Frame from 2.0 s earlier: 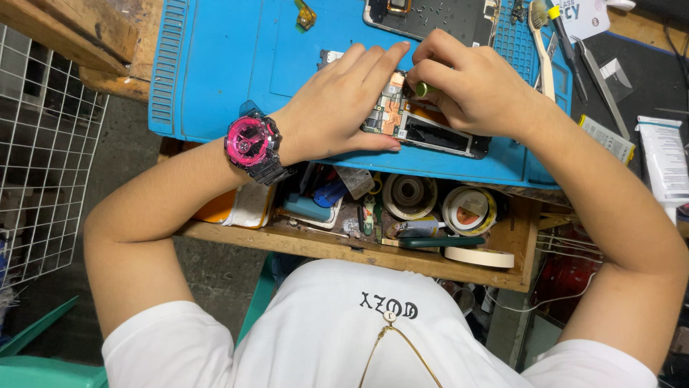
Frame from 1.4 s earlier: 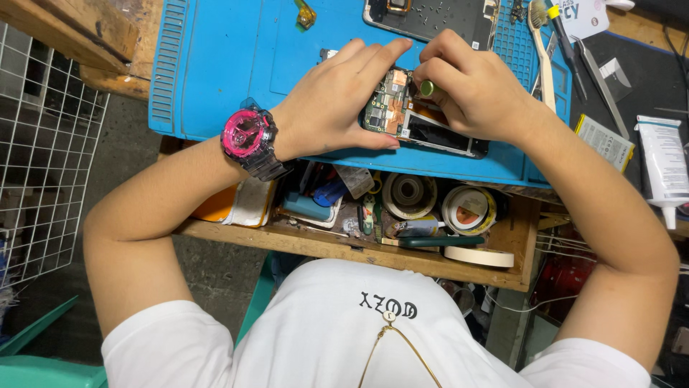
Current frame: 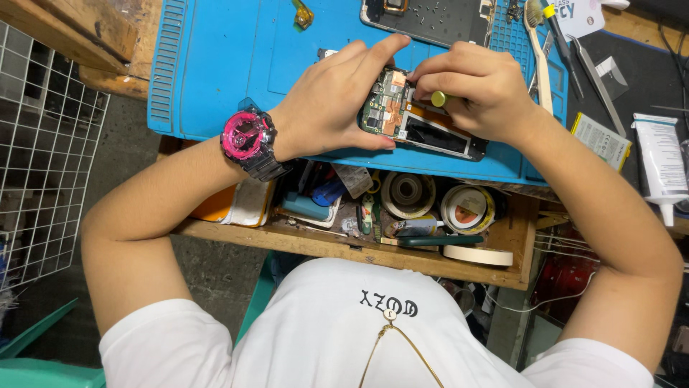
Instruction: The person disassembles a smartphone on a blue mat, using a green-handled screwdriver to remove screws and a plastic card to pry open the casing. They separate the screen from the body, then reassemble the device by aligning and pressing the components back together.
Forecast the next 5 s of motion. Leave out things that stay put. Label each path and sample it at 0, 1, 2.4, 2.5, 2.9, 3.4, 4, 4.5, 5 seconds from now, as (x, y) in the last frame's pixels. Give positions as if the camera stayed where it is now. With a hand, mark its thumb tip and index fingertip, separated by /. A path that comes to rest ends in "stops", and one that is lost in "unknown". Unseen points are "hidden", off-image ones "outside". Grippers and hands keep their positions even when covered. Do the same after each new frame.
green-handled screwdriver: (438, 99) (452, 108) (470, 105) (473, 106) (478, 106) (483, 107) (499, 99) (501, 108) (588, 73)
left hand: (388, 149)/(405, 36) (386, 148)/(401, 63) (385, 148)/(410, 101) (385, 149)/(410, 102) (380, 149)/(405, 103) (379, 148)/(405, 103) (381, 147)/(404, 102) (383, 145)/(401, 104) (378, 150)/(399, 106)
right hand: (444, 86)/(423, 88) (444, 97)/(434, 87) (453, 82)/(448, 80) (458, 77)/(449, 80) (456, 78)/(453, 80) (458, 77)/(458, 82) (463, 66)/(469, 74) (484, 79)/(476, 76) (558, 64)/(561, 50)

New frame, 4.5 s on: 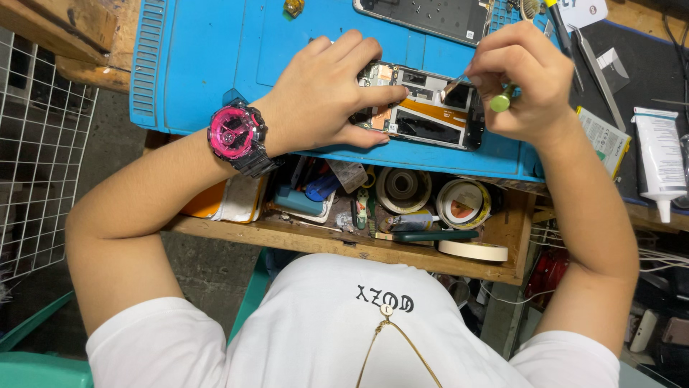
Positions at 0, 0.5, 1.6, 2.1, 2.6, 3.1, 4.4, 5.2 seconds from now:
smartphone with cracked screen: (418, 106) (415, 109) (422, 115) (435, 114) (435, 114) (435, 114) (426, 101) (420, 99)
green-handled screwdriver: (502, 100) (593, 64) (560, 116) (563, 120) (544, 126) (525, 133) (532, 123) (525, 113)
left hand: (380, 139)/(399, 96) (375, 144)/(396, 98) (376, 147)/(409, 73) (413, 161)/(443, 82) (453, 127)/(513, 55) (480, 143)/(532, 34) (511, 145)/(512, 127) (507, 133)/(501, 118)
right hand: (484, 70)/(476, 67) (562, 55)/(566, 41) (592, 99)/(555, 113) (597, 106)/(558, 116) (574, 113)/(547, 114) (567, 118)/(561, 92) (555, 116)/(545, 95) (555, 102)/(538, 83)

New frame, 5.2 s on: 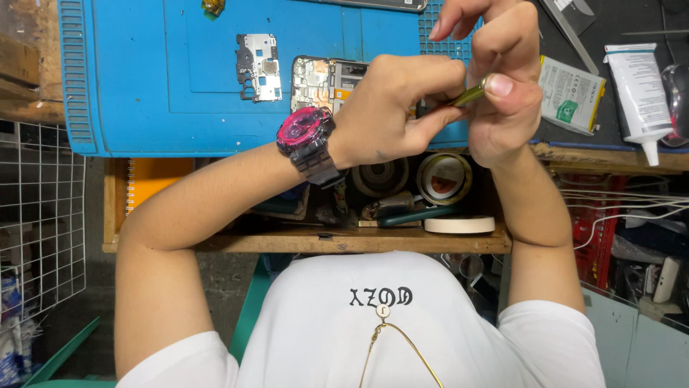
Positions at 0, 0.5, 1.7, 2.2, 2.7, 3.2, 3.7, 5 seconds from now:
green-handled screwdriver: (467, 97) (478, 94) (460, 112) (464, 111) (470, 109) (490, 103) (536, 93) (484, 74)
left hand: (460, 115)/(450, 100) (445, 135)/(456, 90) (389, 120)/(405, 114) (394, 128)/(390, 132) (398, 126)/(396, 126) (394, 117)/(382, 127) (394, 115)/(383, 128) (374, 142)/(401, 50)
right hand: (495, 84)/(480, 60) (472, 85)/(496, 74) (444, 114)/(452, 108) (446, 113)/(455, 104) (452, 107)/(463, 103) (471, 95)/(481, 97) (518, 91)/(510, 79) (477, 73)/(520, 36)

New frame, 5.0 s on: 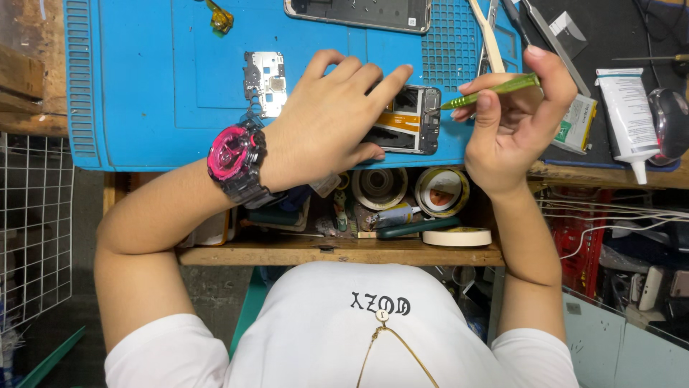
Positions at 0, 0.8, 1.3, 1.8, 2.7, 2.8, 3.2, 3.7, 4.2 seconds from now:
smartphone with cracked screen: (371, 116) (377, 121) (377, 119) (375, 118) (373, 122) (377, 121) (383, 122) (437, 54) (391, 67)
green-handled screwdriver: (490, 93) (502, 93) (460, 111) (456, 110) (449, 100) (447, 95) (461, 91) (546, 141) (435, 215)
left hand: (378, 154)/(408, 66) (379, 162)/(401, 68) (380, 157)/(413, 50) (364, 158)/(408, 52) (315, 163)/(324, 82) (318, 164)/(327, 82) (326, 154)/(339, 80) (363, 110)/outside (410, 65)/outside
right hand: (482, 91)/(527, 57) (494, 91)/(520, 48) (416, 168)/(442, 74) (417, 167)/(444, 70) (421, 173)/(432, 75) (422, 169)/(428, 84) (430, 134)/(434, 107) (512, 100)/(517, 95) (447, 138)/(439, 140)

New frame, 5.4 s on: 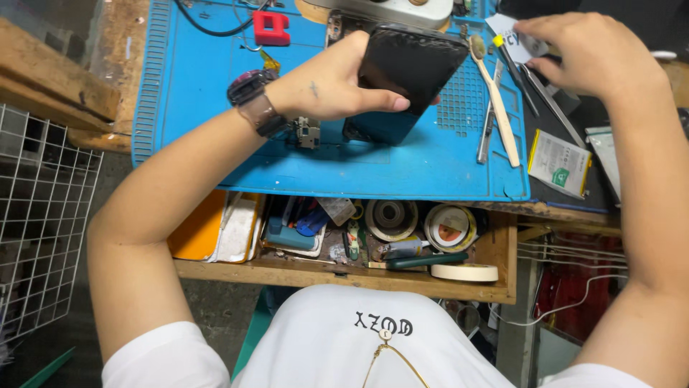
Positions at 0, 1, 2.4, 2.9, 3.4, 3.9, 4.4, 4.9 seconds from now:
white printed plastic card: (515, 38) (614, 31) (579, 33) (562, 24) (524, 19) (539, 21) stops
left hand: (402, 110)/(424, 71) (406, 111)/(419, 81) (407, 116)/(423, 86) (406, 110)/(427, 78) (406, 114)/(434, 81) (407, 106)/(432, 72) (411, 110)/(437, 78) (412, 109)/(438, 76)
right hand: (536, 61)/(523, 25) (596, 34)/(598, 19) (521, 56)/(534, 51) (520, 48)/(520, 44) (507, 41)/(506, 36) (507, 48)/(515, 44) (502, 40)/(501, 36) (498, 42)/(503, 42)

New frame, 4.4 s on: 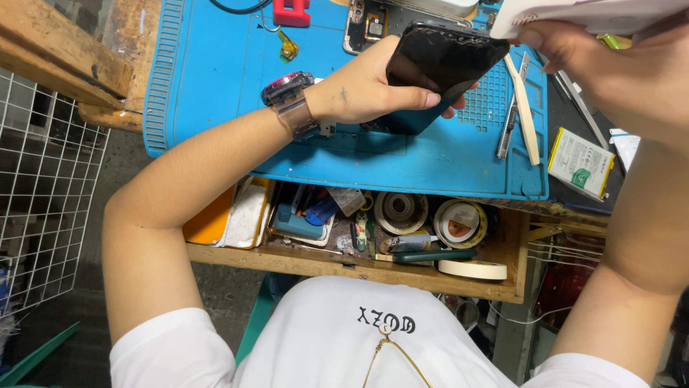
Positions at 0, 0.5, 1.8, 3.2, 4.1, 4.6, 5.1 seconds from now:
white printed plastic card: (584, 14) (585, 15) (588, 24) (572, 22) (573, 24) stops
left hand: (437, 106)/(467, 73) (438, 104)/(468, 70) (439, 106)/(467, 67) (443, 105)/(467, 78) (442, 104)/(467, 73) (447, 99)/(473, 66) (441, 72)/(475, 71)
right hand: (543, 34)/(541, 30) (537, 36)/(540, 36) (553, 60)/(567, 46) (531, 57)/(537, 47) (537, 49)/(542, 45) (543, 53)/(543, 43) (550, 59)/(549, 49)

